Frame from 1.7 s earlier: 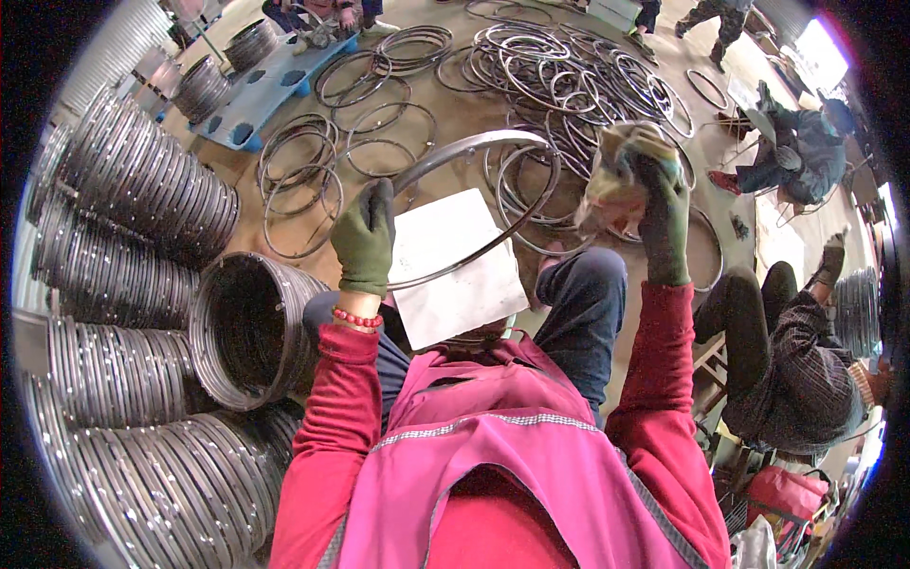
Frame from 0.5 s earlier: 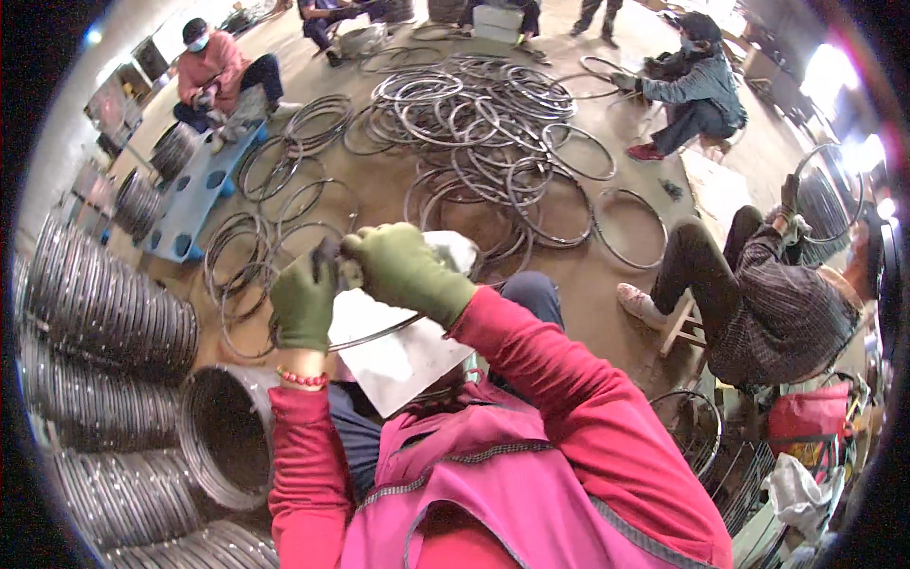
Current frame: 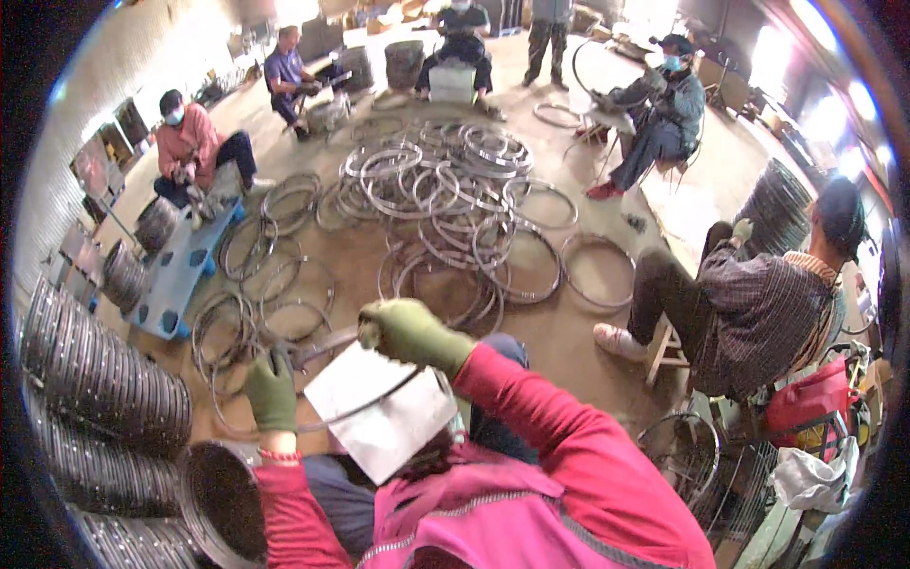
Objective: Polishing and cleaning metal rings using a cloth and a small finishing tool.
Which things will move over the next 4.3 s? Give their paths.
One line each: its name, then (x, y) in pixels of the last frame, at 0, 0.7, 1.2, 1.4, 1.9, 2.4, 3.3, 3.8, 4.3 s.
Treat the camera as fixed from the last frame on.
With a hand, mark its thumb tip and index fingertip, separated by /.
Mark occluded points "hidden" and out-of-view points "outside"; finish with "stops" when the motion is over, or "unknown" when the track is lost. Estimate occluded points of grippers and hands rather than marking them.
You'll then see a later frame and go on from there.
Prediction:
metal ring: (358, 381) (364, 368) (375, 371) (353, 379) (354, 378) (353, 381) (357, 372) (331, 372) (362, 366)
stained polishing cloth: (373, 334) (420, 310) (352, 339) (403, 340) (407, 342) (404, 343) (328, 354) (412, 328) (381, 321)
left hand: (278, 347)/(271, 349) (295, 328)/(295, 336) (317, 327)/(314, 331) (275, 340)/(280, 342) (275, 340)/(285, 347) (270, 345)/(282, 350) (289, 346)/(285, 345) (232, 367)/(235, 364) (310, 324)/(310, 327)
right hand: (381, 340)/(371, 325) (407, 322)/(402, 293) (365, 348)/(360, 329) (390, 352)/(385, 331) (397, 358)/(389, 337) (392, 361)/(386, 334) (347, 357)/(334, 336) (399, 339)/(401, 317) (382, 329)/(374, 303)

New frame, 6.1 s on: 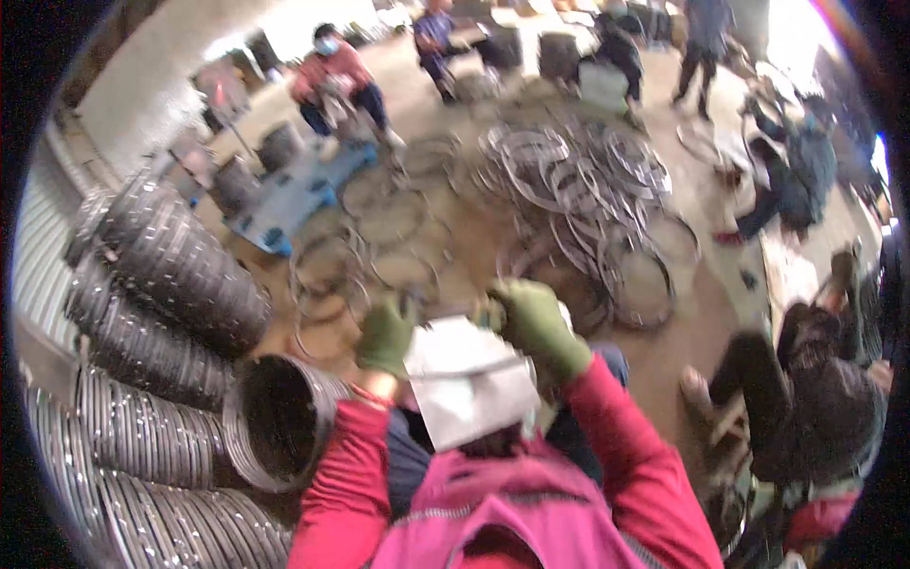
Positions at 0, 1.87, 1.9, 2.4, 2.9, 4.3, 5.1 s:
metal ring: (466, 343) (459, 348) (460, 348) (458, 343) (451, 340) (472, 333) (439, 335)
stained polishing cloth: (492, 312) (505, 319) (488, 320) (513, 319) (536, 323) (464, 308) (526, 333)
left hand: (411, 297)/(398, 301) (384, 288)/(385, 298) (388, 289)/(387, 298) (380, 294)/(378, 296) (358, 290)/(368, 297) (431, 280)/(423, 280) (365, 289)/(370, 291)
right hand: (491, 305)/(494, 292) (495, 326)/(492, 309) (487, 334)/(487, 310) (508, 313)/(509, 306) (517, 327)/(524, 302) (480, 318)/(476, 293) (507, 335)/(511, 314)

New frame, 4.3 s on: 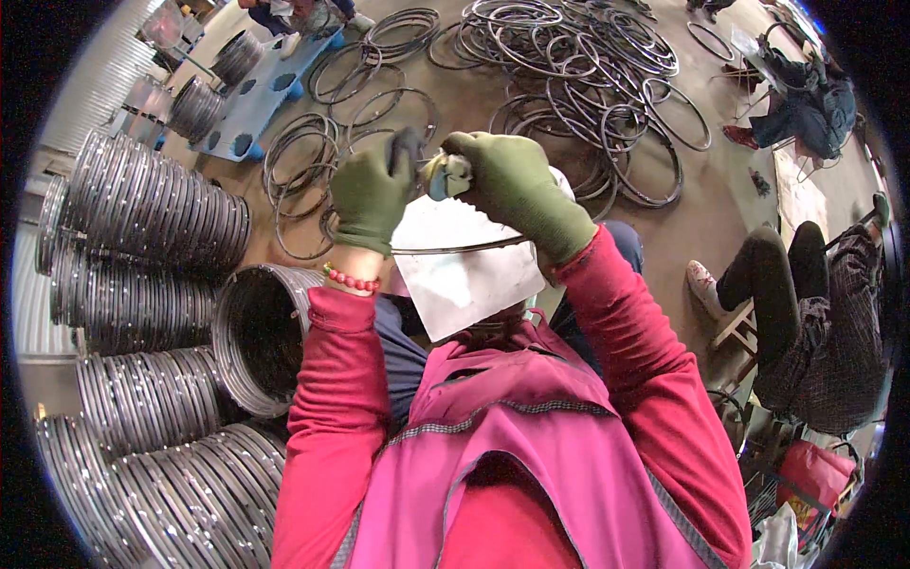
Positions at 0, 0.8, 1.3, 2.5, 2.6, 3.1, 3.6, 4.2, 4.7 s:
metal ring: (462, 206) (421, 212) (448, 210) (449, 198) (468, 188) (479, 205) (444, 209) (432, 205) (435, 212)
stained polishing cloth: (449, 176) (529, 205) (489, 181) (534, 157) (541, 143) (588, 148) (425, 178) (506, 167) (549, 193)
left hand: (405, 145)/(395, 148) (323, 169)/(331, 170) (360, 158)/(363, 157) (294, 182)/(308, 179) (318, 176)/(308, 161) (416, 137)/(408, 137) (378, 150)/(373, 154) (328, 184)/(318, 162) (324, 211)/(305, 189)
right hand: (471, 187)/(463, 156) (506, 207)/(509, 182) (486, 199)/(487, 168) (519, 176)/(524, 135) (535, 163)/(536, 121) (577, 108)/(574, 93) (445, 185)/(435, 158) (502, 174)/(500, 152) (530, 194)/(538, 171)

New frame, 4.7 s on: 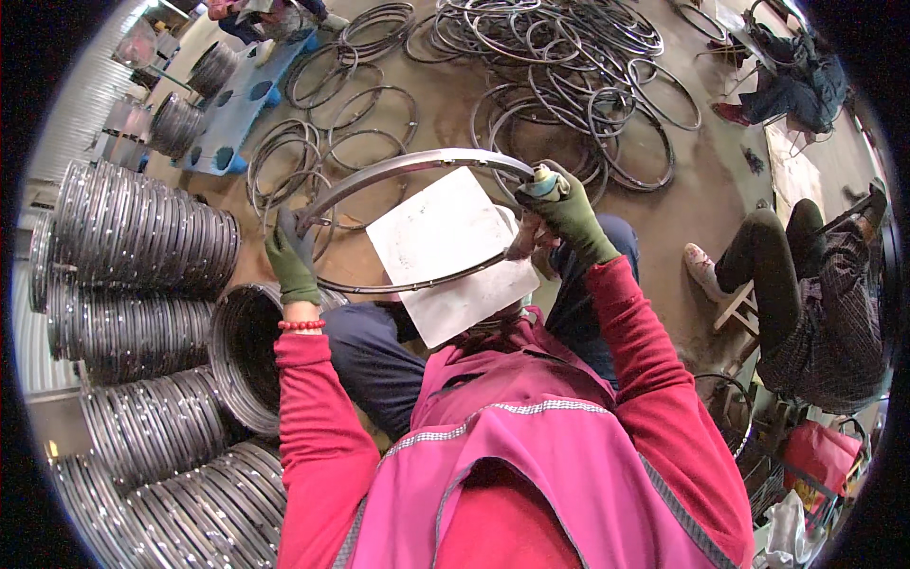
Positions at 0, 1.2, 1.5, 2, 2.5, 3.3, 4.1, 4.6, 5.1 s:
metal ring: (419, 220) (448, 214) (428, 209) (435, 219) (466, 231) (432, 235) (400, 228) (399, 219) (392, 218)
stained polishing cloth: (537, 192) (402, 186) (474, 168) (530, 199) (486, 183) (419, 200) (425, 197) (462, 187) (502, 213)
left hand: (306, 227)/(283, 207) (339, 166)/(351, 173) (292, 188)/(302, 184) (294, 200)/(315, 202) (369, 167)/(368, 140) (345, 186)/(351, 178) (294, 191)/(293, 188) (308, 168)/(311, 171) (276, 186)/(273, 185)
right hand: (518, 194)/(525, 169) (422, 194)/(410, 171) (470, 184)/(468, 155) (512, 213)/(515, 187) (489, 198)/(483, 161) (433, 207)/(426, 179) (435, 211)/(420, 179) (445, 203)/(449, 161) (486, 217)/(490, 190)

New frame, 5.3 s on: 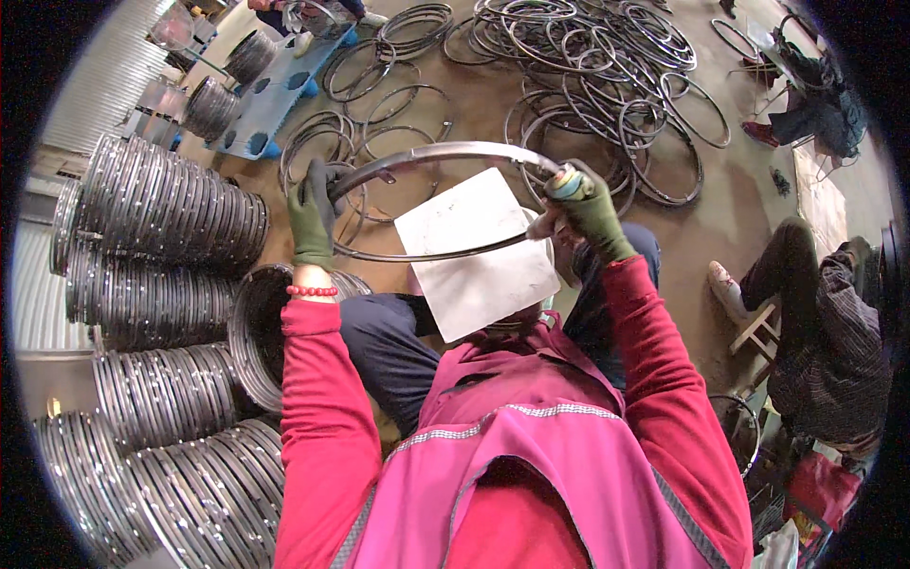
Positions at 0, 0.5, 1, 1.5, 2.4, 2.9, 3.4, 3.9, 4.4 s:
metal ring: (444, 202) (461, 199) (452, 198) (488, 136) (251, 266) (274, 330) (283, 328) (284, 327) (277, 335)
stained polishing cloth: (563, 195) (467, 158) (549, 190) (635, 166) (530, 174) (570, 203) (572, 219) (583, 234) (556, 272)
left hand: (329, 167)/(333, 165) (358, 190)/(345, 173) (334, 212)/(326, 196) (317, 229)/(334, 216) (240, 398)/(254, 393) (271, 414)/(276, 404) (275, 405)/(285, 395) (278, 397)/(286, 394) (272, 397)/(280, 390)
right hand: (549, 194)/(554, 165) (484, 171)/(465, 127) (558, 179)/(557, 168) (627, 140)/(629, 128) (526, 126)/(521, 121) (593, 177)/(591, 175) (570, 170)/(568, 164) (607, 207)/(604, 197) (584, 229)/(574, 214)

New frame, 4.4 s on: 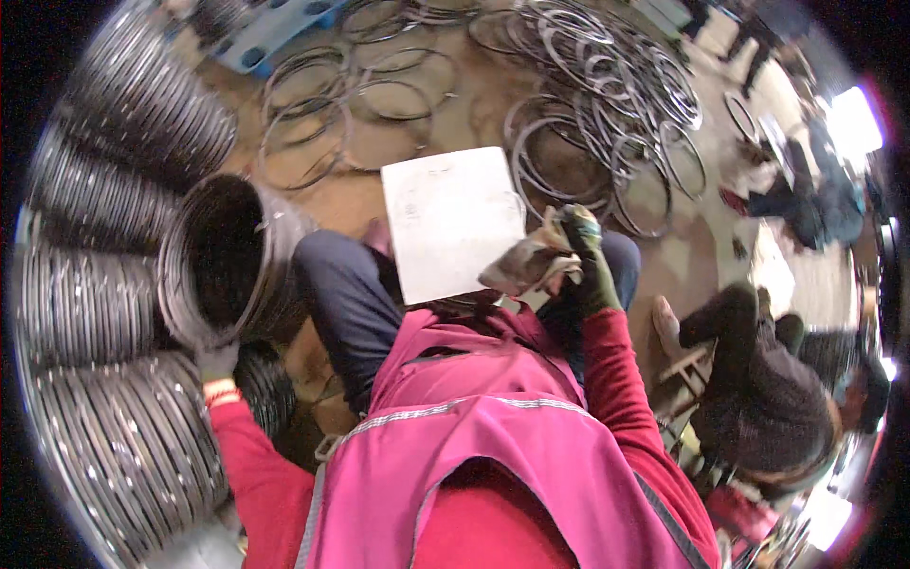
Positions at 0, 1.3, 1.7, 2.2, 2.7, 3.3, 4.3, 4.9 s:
metal ring: (562, 159) (562, 159) (562, 159) (565, 168) (565, 168) (597, 130) (486, 166) (486, 171)
stained polishing cloth: (535, 260) (571, 202) (580, 217) (551, 218) (530, 223) (643, 151) (570, 242) (622, 205)
left hand: (200, 329)/(209, 323) (401, 198)/(373, 198) (430, 197)/(413, 181) (490, 228)/(495, 213) (488, 235)/(494, 219) (487, 217)/(484, 203) (347, 153)/(364, 165) (376, 161)/(386, 166)
right hand: (573, 229)/(566, 213) (572, 178)/(566, 172) (574, 202)/(572, 199) (544, 207)/(551, 205) (524, 212)/(529, 210) (636, 139)/(633, 130) (593, 222)/(593, 205) (656, 181)/(646, 157)

